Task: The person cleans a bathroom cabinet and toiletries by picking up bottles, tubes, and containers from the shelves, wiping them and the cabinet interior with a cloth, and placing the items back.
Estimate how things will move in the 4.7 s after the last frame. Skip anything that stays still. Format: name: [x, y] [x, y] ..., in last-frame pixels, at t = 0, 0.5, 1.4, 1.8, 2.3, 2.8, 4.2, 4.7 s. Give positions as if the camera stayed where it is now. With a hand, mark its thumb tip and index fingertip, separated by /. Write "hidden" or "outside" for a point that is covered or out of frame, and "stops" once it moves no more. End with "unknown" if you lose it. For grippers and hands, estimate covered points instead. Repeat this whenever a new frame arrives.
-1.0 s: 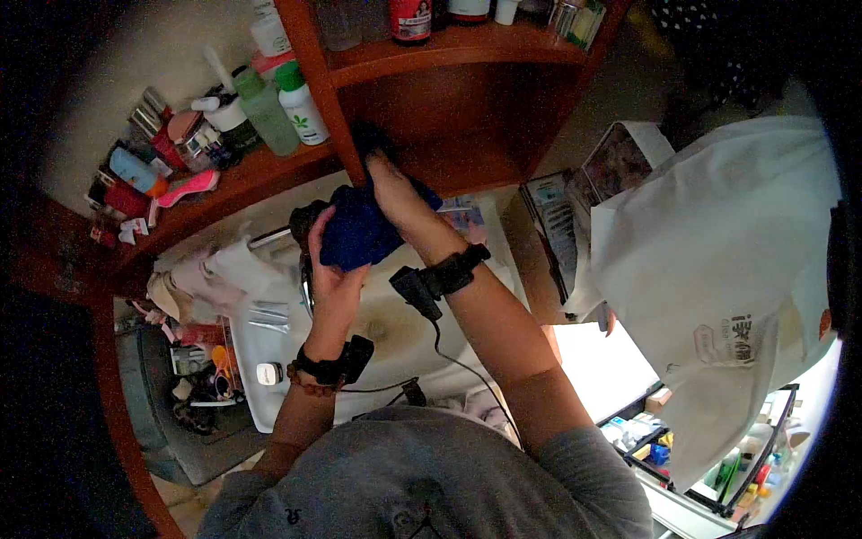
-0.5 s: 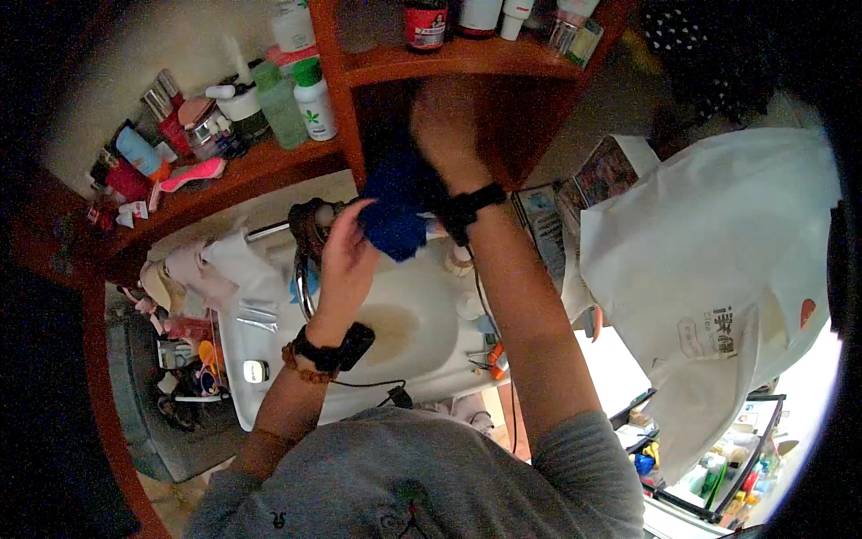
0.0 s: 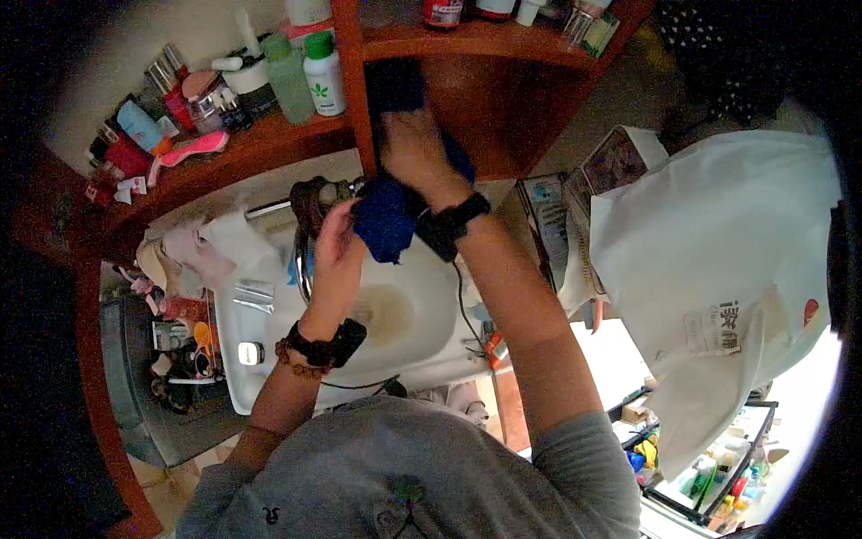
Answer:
dark blue cloth: [391, 205] [460, 198] [385, 239] [357, 256] [345, 266] [342, 273] [317, 386] [304, 386]
left hand: [364, 231]/[364, 200] [420, 215]/[430, 181] [343, 269]/[340, 241] [333, 283]/[332, 258] [309, 295]/[306, 264] [302, 304]/[300, 276] [310, 370]/[301, 360] [306, 383]/[296, 369]
right hand: [388, 135]/[389, 124] [500, 108]/[517, 89] [436, 176]/[446, 167] [382, 195]/[387, 174] [379, 195]/[382, 180] [391, 207]/[391, 188] [464, 304]/[473, 280] [463, 288]/[467, 278]

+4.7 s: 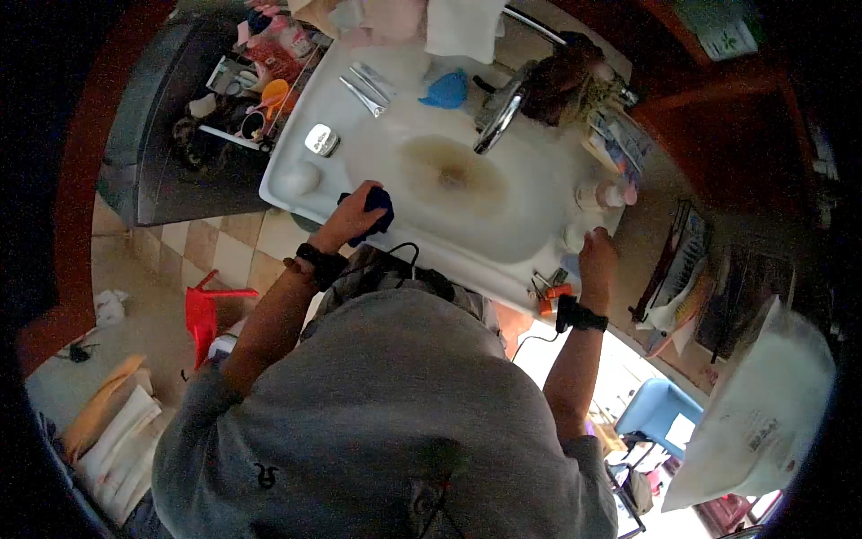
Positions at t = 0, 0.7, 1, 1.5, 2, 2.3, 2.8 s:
dark blue cloth: [376, 213] [535, 234] [554, 235] [555, 260] [563, 272] [570, 257] [600, 285]
white pump bottle with green leaf label: [576, 239] [565, 238] [596, 244] [613, 205] [644, 218] [675, 229] [610, 173]
left hand: [382, 211]/[380, 190] [541, 258]/[582, 200] [546, 267]/[591, 193] [567, 222]/[582, 202] [603, 190]/[623, 197] [571, 211]/[537, 198] [592, 127]/[622, 150]
right hand: [586, 237]/[594, 231] [561, 246]/[574, 216] [628, 221]/[630, 205] [720, 208]/[704, 191] [588, 247]/[619, 191] [642, 230]/[653, 204] [639, 237]/[667, 226]

